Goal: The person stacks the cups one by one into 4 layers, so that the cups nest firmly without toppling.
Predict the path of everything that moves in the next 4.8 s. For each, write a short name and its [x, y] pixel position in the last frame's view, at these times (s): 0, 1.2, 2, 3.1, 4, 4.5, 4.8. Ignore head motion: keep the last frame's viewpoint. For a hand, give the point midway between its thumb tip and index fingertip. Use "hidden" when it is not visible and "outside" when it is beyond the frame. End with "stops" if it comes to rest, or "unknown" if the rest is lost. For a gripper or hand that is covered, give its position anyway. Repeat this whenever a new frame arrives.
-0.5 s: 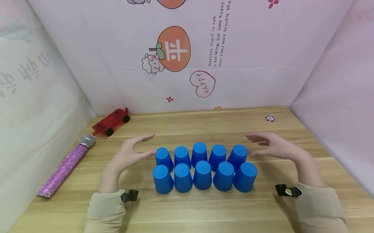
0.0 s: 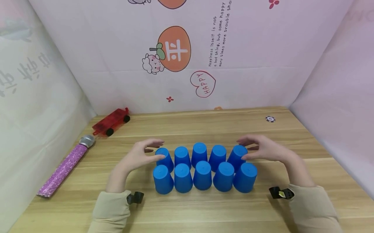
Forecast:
blue plastic cup: [237, 157] [237, 157] [242, 149] [219, 136] [208, 140] stops
right hand: [243, 149] [240, 154] [246, 144] [221, 130] [210, 134] [210, 134] [217, 131]

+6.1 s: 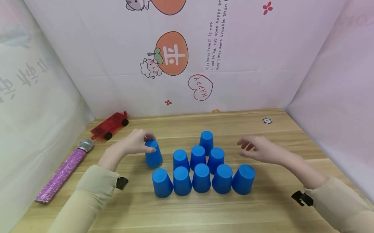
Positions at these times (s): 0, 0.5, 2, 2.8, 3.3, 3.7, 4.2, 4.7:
blue plastic cup: [153, 154] [162, 146] [188, 143] stops
blue plastic cup: [216, 159] [216, 159] [215, 159] [221, 158] [234, 146] [226, 143] [222, 143] [221, 143]
left hand: [159, 146] [170, 137] [195, 137] [184, 134] [173, 140] [174, 149] [183, 151] [188, 152]
right hand: [242, 150] [231, 155] [218, 156] [224, 153] [238, 139] [230, 137] [225, 137] [225, 138]

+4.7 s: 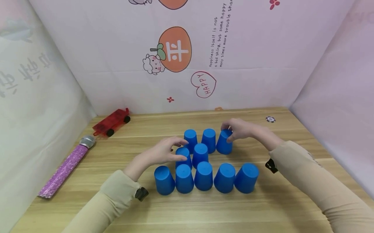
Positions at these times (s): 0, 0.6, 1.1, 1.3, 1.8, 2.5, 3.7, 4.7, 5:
blue plastic cup: [183, 157] [183, 157] [183, 157] [183, 157] [172, 156] [169, 146] [175, 144] stops
blue plastic cup: [247, 178] [247, 178] [247, 178] [247, 178] [247, 178] [247, 178] [246, 178] [250, 173] [252, 166]
left hand: [191, 151] [192, 153] [190, 154] [189, 154] [177, 148] [176, 138] [181, 137] [168, 136] [163, 145]
right hand: [228, 136] [227, 136] [226, 136] [225, 133] [235, 133] [250, 154] [252, 172] [256, 165] [259, 157]

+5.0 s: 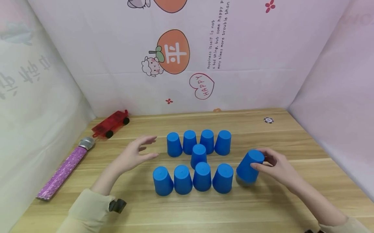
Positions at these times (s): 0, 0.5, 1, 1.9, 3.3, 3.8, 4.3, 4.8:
blue plastic cup: [250, 166] [253, 140] [228, 121] [217, 125] stops
blue plastic cup: [163, 181] [163, 181] [163, 181] [163, 181] [162, 178] [157, 159] [165, 139] [174, 125]
left hand: [161, 146] [152, 159] [159, 167] [167, 172] [165, 170] [159, 151] [168, 130] [178, 117]
right hand: [257, 157] [259, 132] [232, 113] [220, 117] [240, 125] [247, 148] [237, 168] [228, 172]

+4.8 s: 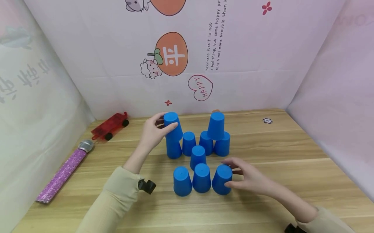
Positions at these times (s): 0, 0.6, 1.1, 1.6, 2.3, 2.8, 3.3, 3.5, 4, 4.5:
blue plastic cup: [222, 179] [222, 179] [222, 179] [221, 180] [222, 180] [230, 175] [248, 152] [250, 142] [238, 119] [213, 102]
left hand: [177, 118] [181, 118] [183, 119] [184, 120] [181, 123] [162, 127] [156, 139] [156, 141] [159, 149] [181, 167]
right hand: [227, 173] [223, 172] [223, 173] [224, 173] [223, 174] [234, 168] [254, 146] [257, 136] [243, 111] [217, 94]

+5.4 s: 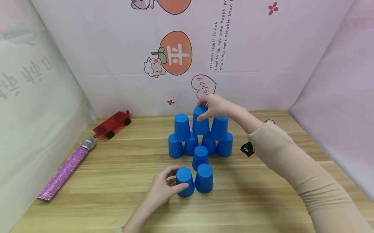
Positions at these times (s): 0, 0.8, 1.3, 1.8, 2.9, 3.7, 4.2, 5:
blue plastic cup: [185, 182] [185, 181] [185, 181] [183, 179] [174, 127] [188, 102] [190, 105] [190, 106]
right hand: [201, 113] [201, 119] [202, 115] [217, 100] [225, 163] [209, 173] stops

